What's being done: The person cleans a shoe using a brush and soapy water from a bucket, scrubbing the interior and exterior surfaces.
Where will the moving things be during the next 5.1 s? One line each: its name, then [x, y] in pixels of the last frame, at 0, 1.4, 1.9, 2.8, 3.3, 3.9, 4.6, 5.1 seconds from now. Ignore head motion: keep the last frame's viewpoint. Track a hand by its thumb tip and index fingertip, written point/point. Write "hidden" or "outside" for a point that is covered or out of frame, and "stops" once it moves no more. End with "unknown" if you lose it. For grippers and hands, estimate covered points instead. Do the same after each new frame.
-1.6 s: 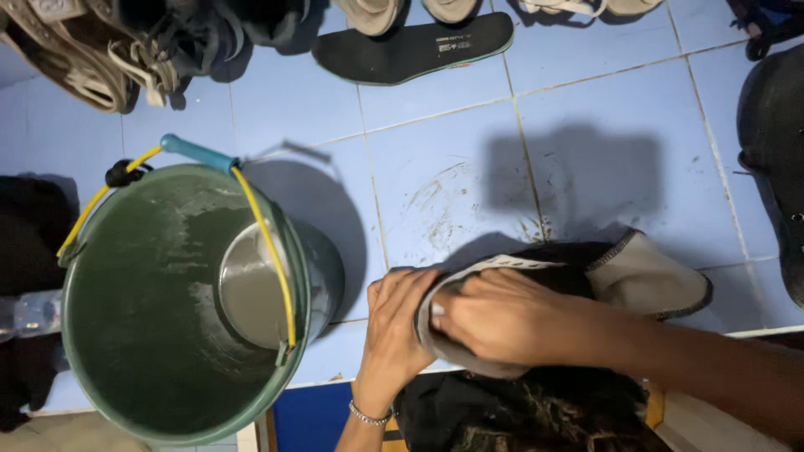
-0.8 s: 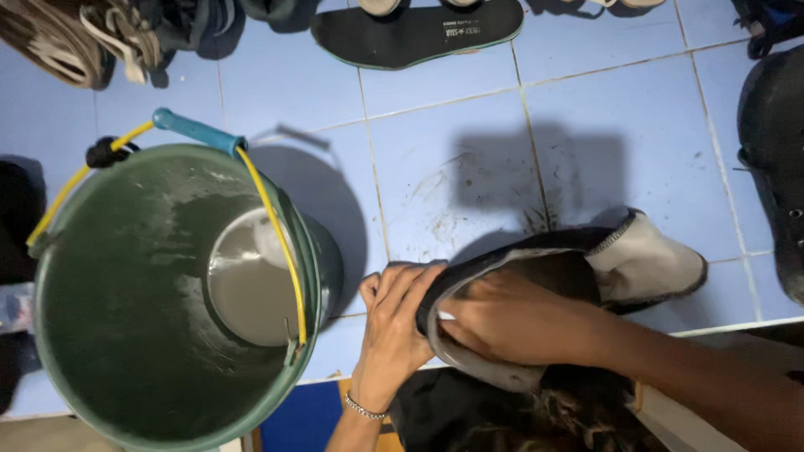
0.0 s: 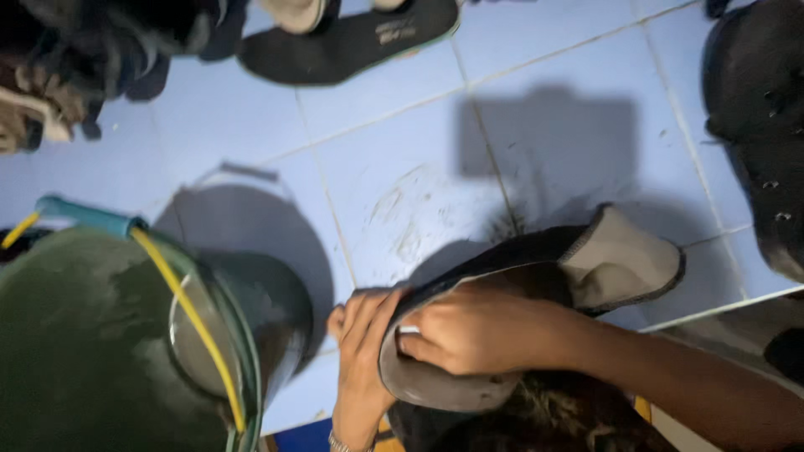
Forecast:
black high-top sneaker with grey lining: [521, 299] [510, 306] [512, 302] [509, 293] [508, 282] [515, 281] [510, 282] [510, 291]
small white scrub brush: [410, 330] [478, 303] [423, 355] [429, 346] [437, 334] [479, 315] [415, 341] [415, 339]
left hand: [401, 333]/[404, 293] [423, 338]/[406, 296] [416, 331]/[411, 295] [417, 339]/[407, 292] [425, 340]/[402, 295] [428, 342]/[405, 297] [430, 357]/[403, 295] [440, 358]/[406, 296]
right hand: [399, 352]/[430, 357] [486, 332]/[494, 324] [425, 372]/[443, 361] [451, 368]/[492, 366] [463, 362]/[440, 332] [521, 328]/[511, 339] [439, 371]/[450, 352] [429, 354]/[465, 356]

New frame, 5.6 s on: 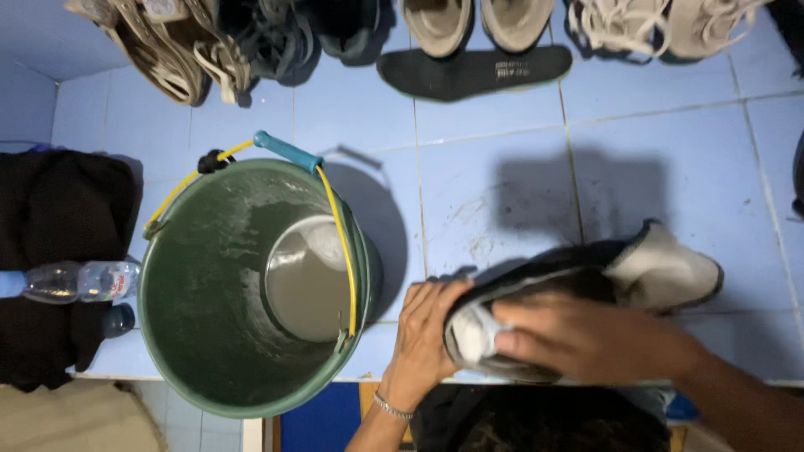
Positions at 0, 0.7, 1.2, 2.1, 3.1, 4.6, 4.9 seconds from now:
small white scrub brush: [477, 331] [471, 321] [468, 343] [471, 335] [477, 318] [538, 275] [588, 216]
left hand: [488, 341]/[471, 291] [485, 331]/[463, 283] [484, 334]/[459, 279] [478, 337]/[471, 289] [494, 353]/[467, 289] [495, 347]/[464, 282] [506, 364]/[466, 280]
right hand: [508, 359]/[491, 328] [479, 329]/[501, 344] [475, 362]/[496, 357] [486, 364]/[524, 358] [484, 337]/[514, 352] [554, 305]/[563, 305] [595, 247]/[595, 246]

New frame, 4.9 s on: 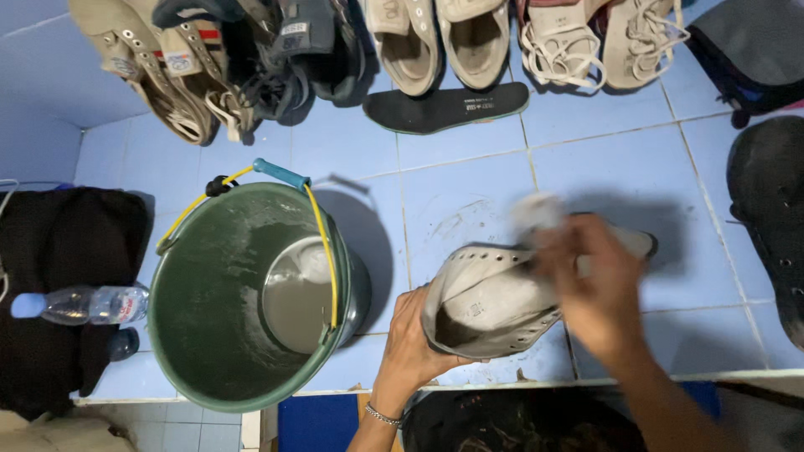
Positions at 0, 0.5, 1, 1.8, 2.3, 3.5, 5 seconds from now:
small white scrub brush: [540, 220] [506, 225] [482, 282] [511, 231] [484, 242] [527, 211] [485, 263]
left hand: [486, 366]/[444, 287] [487, 369]/[443, 288] [485, 371]/[443, 298] [441, 282]/[446, 277] [446, 289]/[452, 291] [448, 298]/[454, 300] [474, 317]/[459, 332]
right hand: [548, 246]/[550, 246] [496, 249]/[506, 246] [465, 331]/[474, 308] [484, 286]/[517, 245] [459, 286]/[489, 262] [511, 265]/[524, 236] [480, 301]/[477, 287]

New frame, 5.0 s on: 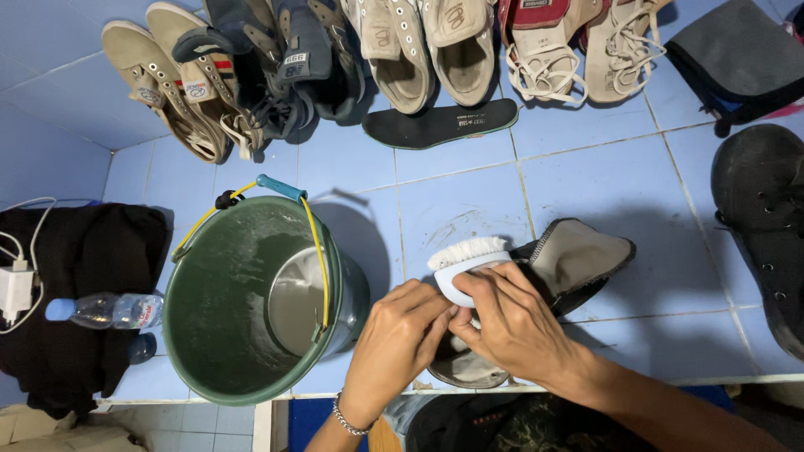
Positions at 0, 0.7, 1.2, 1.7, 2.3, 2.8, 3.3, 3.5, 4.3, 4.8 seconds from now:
small white scrub brush: [469, 267] [533, 212] [495, 227] [495, 326] [443, 355] [454, 332] [454, 323] [465, 316] [498, 289] [496, 299]
left hand: [457, 317]/[444, 332] [433, 305]/[439, 305] [432, 309]/[442, 310] [481, 371]/[396, 302] [460, 353]/[410, 295] [474, 366]/[414, 295] [473, 359]/[419, 293] [466, 360]/[419, 296] [468, 354]/[423, 296] [457, 346]/[429, 295]
right hand: [464, 303]/[460, 290] [516, 253]/[540, 223] [464, 256]/[487, 280] [488, 358]/[494, 343] [455, 371]/[471, 366] [474, 367]/[467, 372] [477, 359]/[464, 372] [480, 327]/[505, 345] [508, 308]/[517, 315] [448, 372]/[464, 375]

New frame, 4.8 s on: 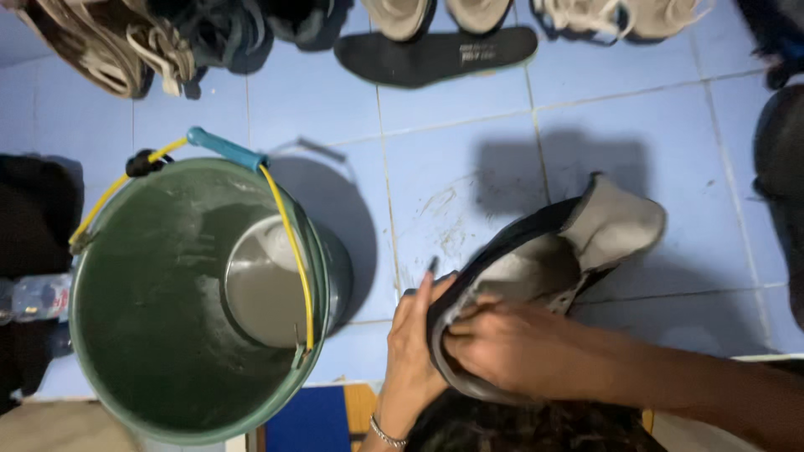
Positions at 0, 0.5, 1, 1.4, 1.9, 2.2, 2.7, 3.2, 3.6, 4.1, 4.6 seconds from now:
black high-top sneaker with grey lining: [534, 282] [535, 283] [536, 278] [539, 279] [553, 286] [534, 279] [538, 281] [542, 286] [545, 282] [543, 278] [547, 285]
small white scrub brush: [503, 281] [498, 291] [483, 305] [469, 317] [462, 348] [495, 304] [512, 320] [492, 344] [490, 309] [498, 293] [505, 279]
left hand: [465, 344]/[429, 282] [466, 345]/[426, 279] [461, 334]/[425, 275] [477, 349]/[428, 279] [488, 368]/[430, 294] [474, 362]/[419, 287] [487, 377]/[419, 295] [495, 381]/[429, 305] [501, 372]/[452, 290] [477, 339]/[447, 279] [494, 351]/[440, 275]
right hand: [452, 370]/[470, 371] [535, 310]/[507, 308] [459, 366]/[464, 361] [491, 366]/[494, 361] [468, 360]/[487, 369] [536, 306]/[529, 326] [531, 319]/[538, 327] [475, 378]/[493, 363] [492, 350]/[499, 342] [504, 369]/[483, 366] [512, 294]/[512, 287]

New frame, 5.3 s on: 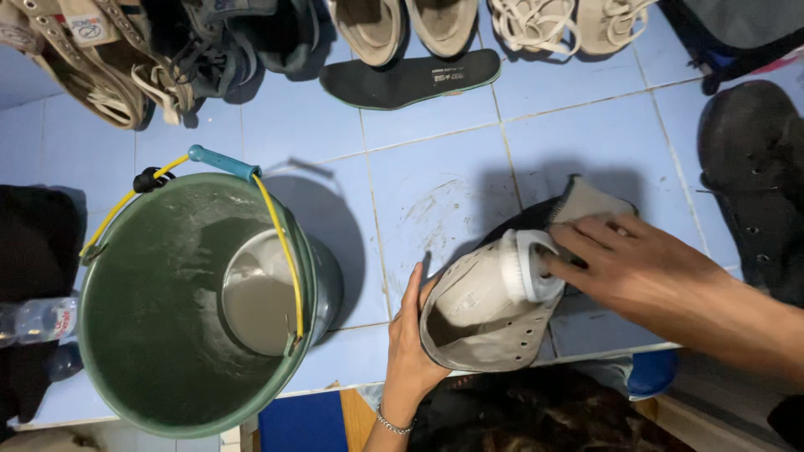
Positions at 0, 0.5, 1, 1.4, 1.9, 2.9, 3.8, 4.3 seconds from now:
black high-top sneaker with grey lining: [521, 276] [520, 281] [523, 270] [529, 266] [529, 268] [527, 264] [521, 264] [520, 248]
small white scrub brush: [530, 265] [508, 288] [454, 311] [466, 302] [512, 254] hidden hidden hidden
left hand: [478, 344]/[417, 270] [482, 348]/[420, 272] [477, 341]/[422, 269] [485, 343]/[431, 270] [486, 343]/[435, 268] [468, 332]/[432, 266] [464, 327]/[429, 265] [456, 321]/[425, 228]
right hand: [614, 285]/[546, 266] [525, 331]/[524, 310] [451, 350]/[476, 338] [465, 343]/[474, 330] [507, 270]/[535, 271] [506, 324]/[493, 333] [497, 335]/[509, 338] [517, 259]/[526, 264]

